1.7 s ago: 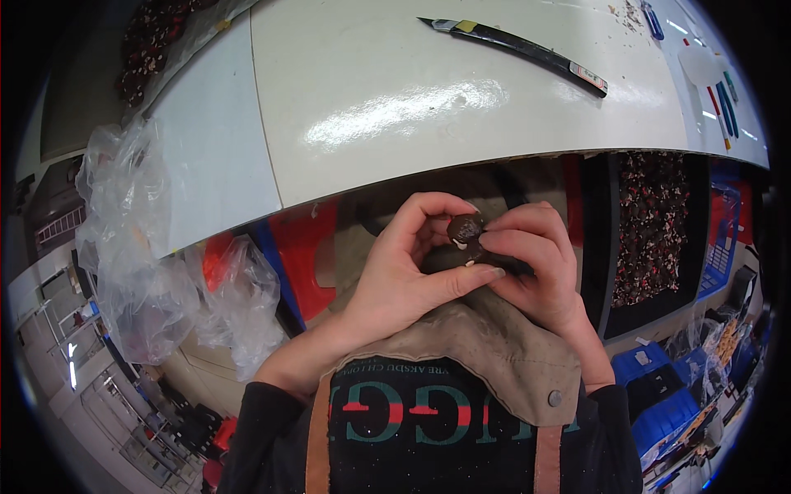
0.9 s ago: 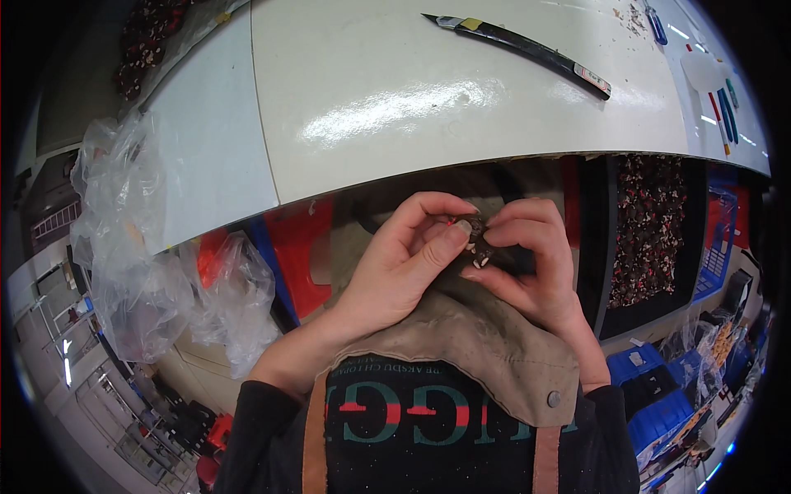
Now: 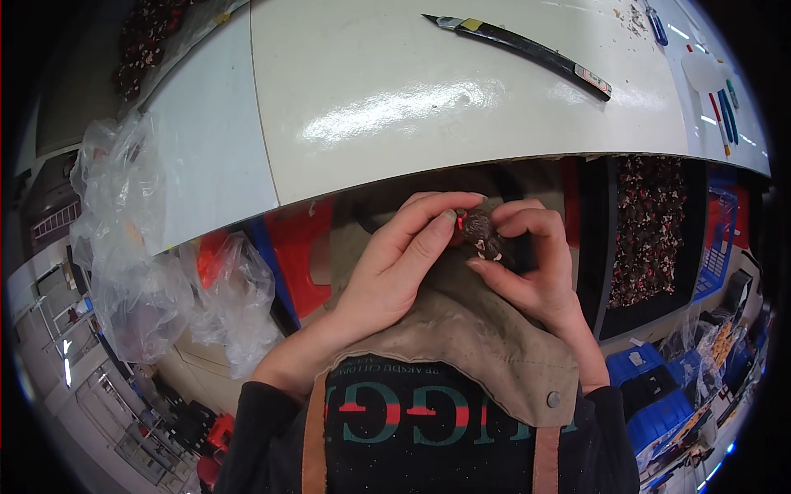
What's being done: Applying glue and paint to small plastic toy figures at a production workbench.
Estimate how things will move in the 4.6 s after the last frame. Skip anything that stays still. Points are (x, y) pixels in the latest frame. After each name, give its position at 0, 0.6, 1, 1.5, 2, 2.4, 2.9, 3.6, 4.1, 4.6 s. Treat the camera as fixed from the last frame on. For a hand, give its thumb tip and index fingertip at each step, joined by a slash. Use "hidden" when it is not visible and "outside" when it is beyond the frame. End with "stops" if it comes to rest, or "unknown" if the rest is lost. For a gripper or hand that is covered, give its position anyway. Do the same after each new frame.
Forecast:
brown toy monkey figure: (478, 233) (476, 230) (481, 228) (487, 226) (489, 226) (493, 228) (492, 223) (576, 208) hidden hidden
left hand: (446, 219)/(469, 199) (450, 223)/(473, 201) (456, 215)/(477, 194) (466, 217)/(485, 199) (468, 217)/(489, 199) (468, 220)/(489, 197) (468, 212)/(490, 188) (340, 234)/(413, 145) unknown
right hand: (473, 264)/(503, 229) (472, 257)/(503, 227) (478, 262)/(508, 225) (484, 255)/(510, 238) (488, 249)/(515, 239) (487, 248)/(520, 239) (489, 246)/(523, 239) (570, 264)/(627, 244) (734, 320)/(751, 302) unknown

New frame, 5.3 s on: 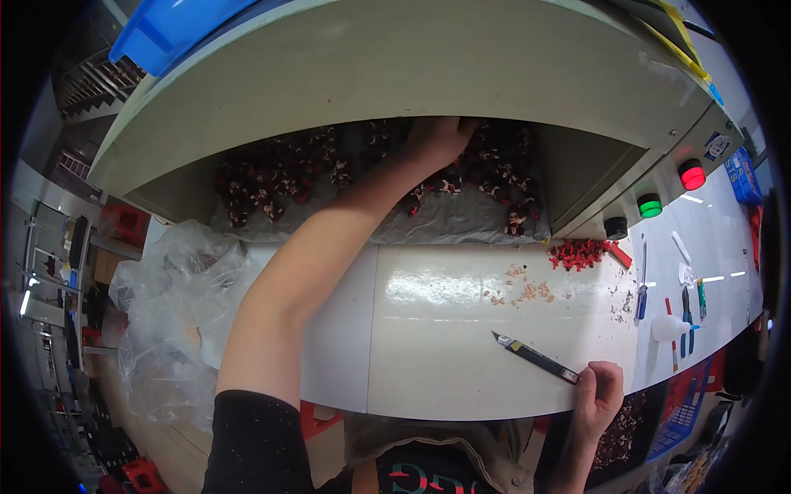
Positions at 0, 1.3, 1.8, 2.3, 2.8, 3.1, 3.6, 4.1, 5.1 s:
brown toy monkey figure: hidden (463, 440) (453, 478) (457, 475) (460, 475) (462, 474) (464, 465) (461, 465) (448, 493)
left hand: (479, 114)/(472, 92) (464, 458)/(472, 408) (449, 480)/(458, 467) (451, 472)/(459, 462) (455, 470)/(460, 462) (456, 470)/(462, 464) (458, 460)/(464, 456) (455, 466)/(463, 456) outside/(460, 487)
right hand: (589, 374)/(592, 370) (570, 449)/(574, 446) (458, 485)/(467, 476) (457, 482)/(465, 475) (458, 483)/(469, 475) (459, 482)/(470, 475) (462, 472)/(472, 465) (459, 473)/(469, 466) (519, 480)/(525, 474)

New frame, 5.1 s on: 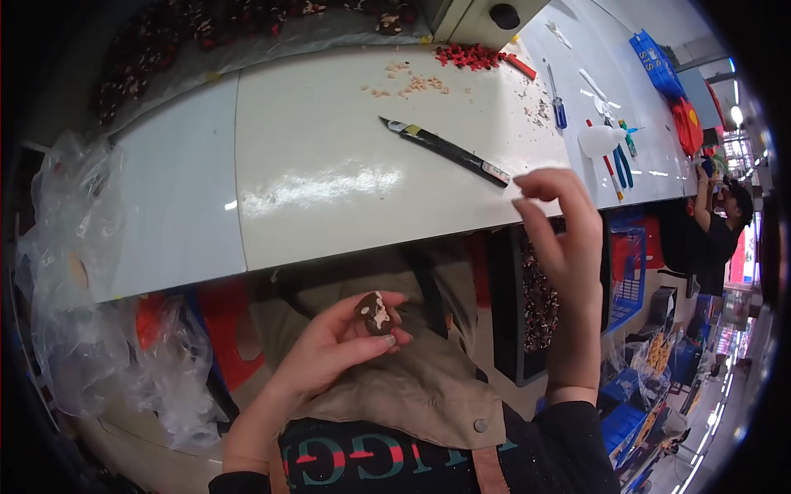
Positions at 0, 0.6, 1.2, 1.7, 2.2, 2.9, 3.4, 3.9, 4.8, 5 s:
brown toy monkey figure: (374, 314) (344, 317) (370, 303) (383, 312) (386, 316) stops
black utility knife: (447, 151) (515, 149) (510, 268) (436, 317) (433, 317) (434, 322) stops
left hand: (387, 339)/(395, 298) (352, 330)/(357, 293) (375, 319)/(376, 280) (387, 332)/(387, 294) (388, 336)/(390, 297) (391, 339)/(395, 302) stops
right hand: (515, 214)/(520, 190) (459, 204)/(449, 175) (460, 288)/(446, 276) (405, 324)/(404, 312) (395, 326)/(402, 310) (396, 331)/(405, 316) stops

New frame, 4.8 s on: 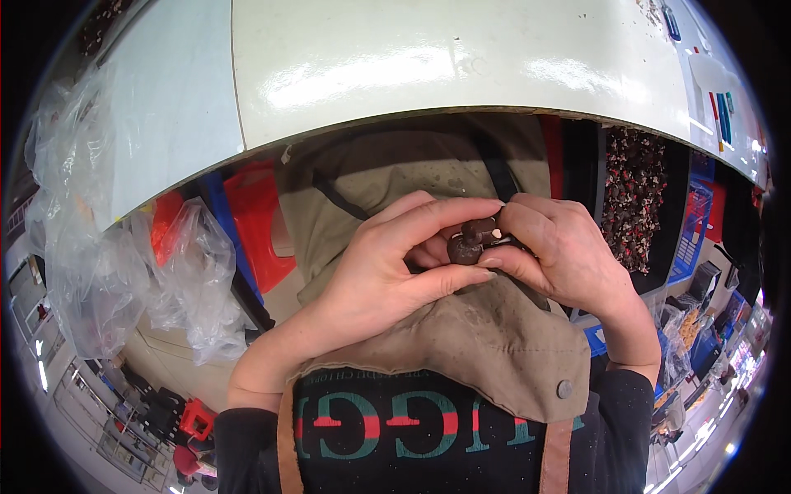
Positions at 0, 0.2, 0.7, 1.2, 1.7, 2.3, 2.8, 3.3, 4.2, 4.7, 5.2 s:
brown toy monkey figure: (473, 241) (473, 242) (473, 242) (474, 241) (471, 242) (481, 237) (448, 216) (456, 225) (423, 204) (420, 198) (400, 165)
black utility knife: (512, 243) (513, 244) (514, 245) (517, 244) (514, 244) (520, 241) (583, 239) (587, 197) (518, 193) (504, 191) (516, 170)
left hand: (473, 281)/(488, 208) (473, 282)/(488, 209) (476, 278)/(488, 210) (480, 273)/(491, 210) (471, 279)/(485, 210) (487, 273)/(496, 207) (461, 270)/(459, 170) (472, 274)/(474, 176) (432, 253)/(433, 159) (422, 237)/(426, 160) (412, 210)/(411, 124)
right hand: (484, 259)/(509, 236) (486, 263)/(512, 234) (487, 264)/(512, 236) (486, 260)/(512, 234) (484, 266)/(511, 234) (494, 263)/(520, 234) (527, 252)/(529, 227) (542, 196)/(549, 184) (464, 217)/(466, 192) (452, 216)/(462, 197) (463, 192)/(475, 175)

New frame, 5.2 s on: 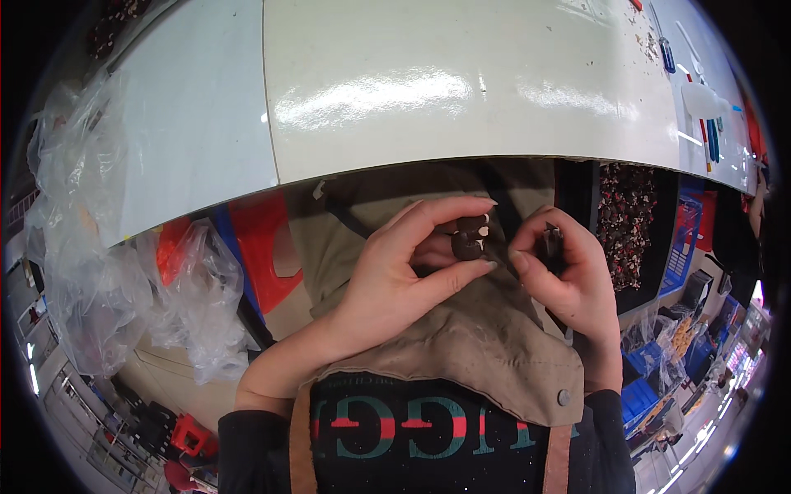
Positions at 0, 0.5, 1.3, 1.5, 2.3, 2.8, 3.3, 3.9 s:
brown toy monkey figure: (470, 237) (383, 194) (405, 216) (422, 231) (493, 250) (491, 250) (474, 243) (444, 251)
black utility knife: (551, 243) (437, 244) (477, 297) (471, 287) (525, 254) (520, 255) (529, 273) (504, 278)
left hand: (477, 272)/(480, 205) (399, 232)/(386, 157) (425, 258)/(404, 175) (438, 269)/(422, 188) (499, 283)/(508, 221) (493, 283)/(504, 219) (480, 275)/(485, 211) (451, 281)/(458, 216)
right hand: (513, 259)/(521, 245) (422, 260)/(425, 225) (463, 299)/(456, 284) (481, 282)/(470, 289) (509, 272)/(521, 248) (505, 271)/(521, 249) (504, 295)/(518, 269) (479, 270)/(470, 250)

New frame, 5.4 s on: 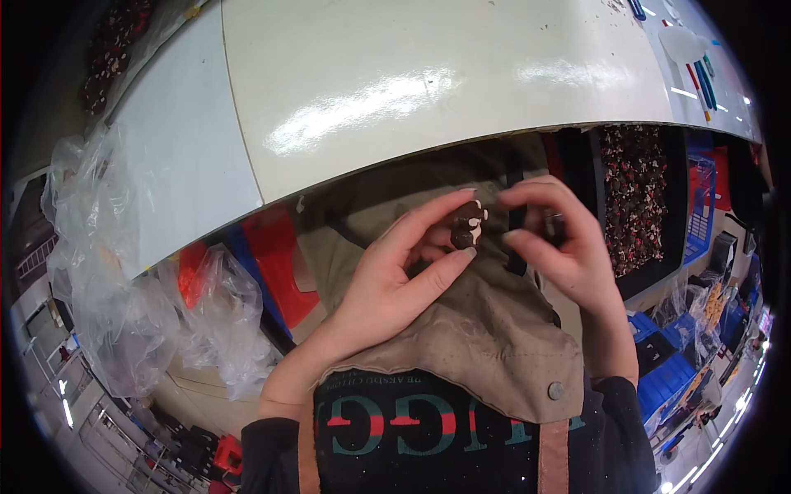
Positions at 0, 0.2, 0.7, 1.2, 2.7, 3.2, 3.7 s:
brown toy monkey figure: (467, 225) (476, 226) (462, 236) (464, 211) outside outside hidden
black utility knife: (554, 225) (534, 227) (530, 234) (543, 219) (577, 4) stops
left hand: (462, 261)/(463, 192) (467, 259)/(476, 194) (442, 249)/(463, 206) (439, 213)/(466, 191) outside unknown
right hand: (521, 240)/(516, 204) (494, 247)/(493, 200) (472, 253)/(480, 222) (476, 227)/(483, 203) unknown

